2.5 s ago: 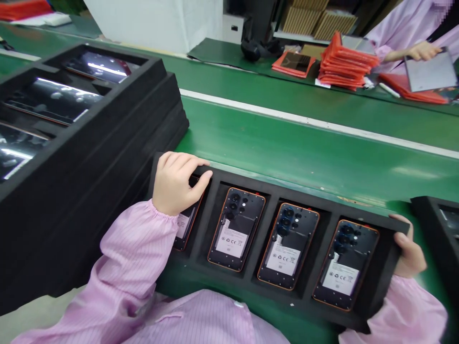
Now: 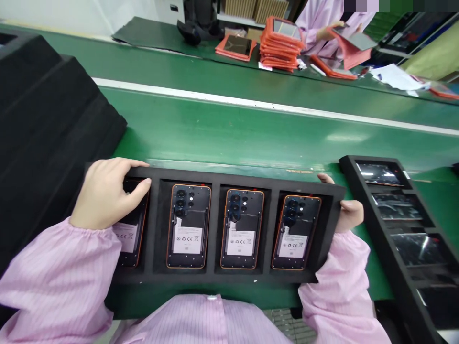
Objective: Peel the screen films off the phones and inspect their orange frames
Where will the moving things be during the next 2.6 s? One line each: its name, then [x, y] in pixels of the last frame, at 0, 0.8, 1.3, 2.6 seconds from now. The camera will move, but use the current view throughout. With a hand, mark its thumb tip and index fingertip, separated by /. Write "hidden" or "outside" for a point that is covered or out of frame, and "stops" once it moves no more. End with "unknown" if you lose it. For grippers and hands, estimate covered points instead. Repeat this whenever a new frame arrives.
orange-framed phone: [296, 232] [295, 231] [294, 231] [283, 227]
left hand: [148, 177]/[147, 170] [148, 181]/[151, 170] [148, 182]/[152, 169] [155, 184]/[157, 171]
right hand: [343, 200]/[320, 172] [338, 198]/[312, 172] [335, 198]/[310, 172] [305, 188]/[298, 184]

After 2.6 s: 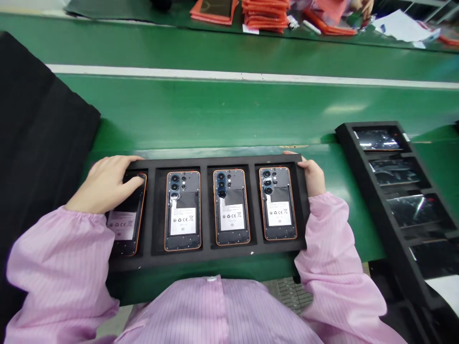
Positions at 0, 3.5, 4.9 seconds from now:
black foam four-slot tray: [206, 210] [203, 214] [215, 192]
orange-framed phone: [126, 218] [132, 218] [151, 196]
orange-framed phone: [183, 210] [182, 213] [208, 188]
orange-framed phone: [232, 206] [228, 208] [243, 187]
orange-framed phone: [278, 204] [276, 202] [261, 177]
right hand: [299, 161]/[292, 159] [309, 172]/[300, 157] [256, 182]/[278, 157]

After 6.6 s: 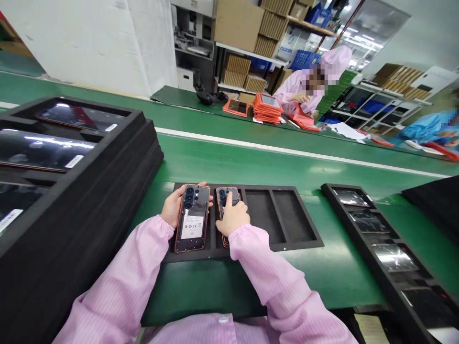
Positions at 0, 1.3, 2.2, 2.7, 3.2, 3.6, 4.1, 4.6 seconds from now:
orange-framed phone: [193, 219] [192, 219] [235, 219] [226, 195] [227, 202] [222, 210] [232, 216] [231, 230]
orange-framed phone: [226, 221] [237, 213] [238, 216] [229, 196] [230, 204] [224, 211] [234, 216] [232, 231]
orange-framed phone: [227, 217] [242, 212] [247, 214] [240, 199] [241, 203] [235, 210] [245, 215] [244, 231]
orange-framed phone: [229, 212] [246, 209] [251, 212] [246, 202] [247, 204] [240, 210] [251, 215] [250, 231]
left hand: [188, 185]/[205, 185] [190, 187]/[205, 186] [243, 186]/[250, 190] [235, 198]/[230, 179] [246, 224]/[231, 177] [230, 194]/[216, 169] [242, 246]/[268, 249] [250, 253]/[265, 224]
right hand: [220, 223]/[230, 194] [233, 215]/[247, 185] [239, 217]/[247, 186] [231, 223]/[249, 183] [221, 233]/[235, 186] [222, 228]/[227, 184] unknown

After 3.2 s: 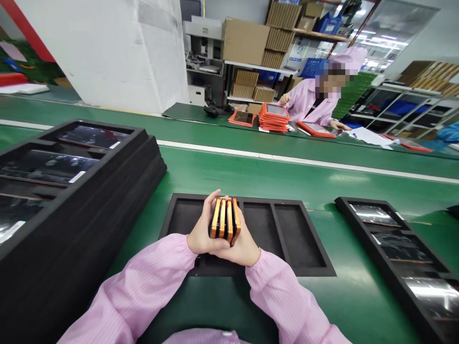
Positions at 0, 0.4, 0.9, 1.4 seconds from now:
orange-framed phone: [215, 218] [210, 226] [220, 233] [214, 250]
orange-framed phone: [222, 219] [216, 227] [227, 233] [221, 251]
orange-framed phone: [229, 220] [223, 227] [234, 233] [227, 252]
orange-framed phone: [236, 221] [228, 227] [240, 233] [234, 252]
left hand: [228, 245]/[220, 191] [215, 210]/[207, 182] [229, 268]/[256, 275] [230, 279]/[239, 249]

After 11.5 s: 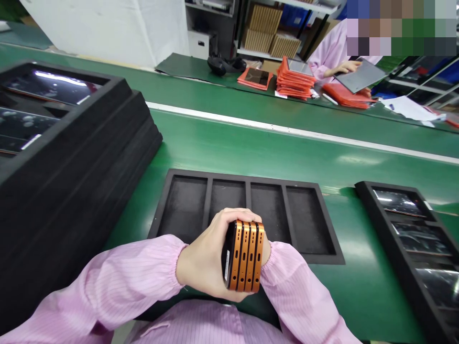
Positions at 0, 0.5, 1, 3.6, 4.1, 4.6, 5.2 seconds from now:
orange-framed phone: [234, 255] [235, 273] [234, 260] [235, 264] [245, 243] [262, 261] [268, 262]
orange-framed phone: [243, 256] [246, 275] [244, 261] [245, 266] [255, 243] [272, 261] [278, 262]
orange-framed phone: [251, 257] [254, 276] [251, 262] [252, 267] [263, 244] [280, 260] [285, 262]
orange-framed phone: [258, 258] [262, 277] [258, 264] [259, 268] [270, 245] [288, 260] [293, 262]
left hand: [255, 299]/[254, 221] [254, 329]/[261, 241] [261, 306]/[260, 229] [259, 305]/[260, 217] [265, 275]/[260, 211] [277, 284]/[278, 235] [278, 279]/[282, 234]

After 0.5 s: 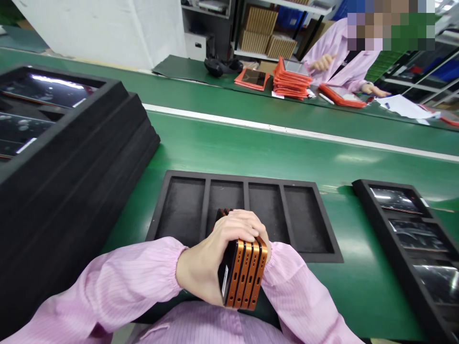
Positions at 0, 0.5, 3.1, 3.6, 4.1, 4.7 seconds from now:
orange-framed phone: [232, 272] [232, 260] [232, 264] [242, 243] [259, 261] [265, 261]
orange-framed phone: [242, 274] [241, 261] [241, 265] [252, 243] [269, 260] [274, 261]
orange-framed phone: [251, 275] [248, 262] [248, 266] [259, 243] [276, 259] [282, 261]
orange-framed phone: [259, 276] [255, 263] [256, 267] [267, 244] [284, 259] [289, 260]
left hand: [252, 328]/[257, 241] [258, 305]/[256, 228] [257, 304]/[255, 217] [263, 274]/[256, 210] [275, 283]/[274, 234] [276, 278]/[279, 233]

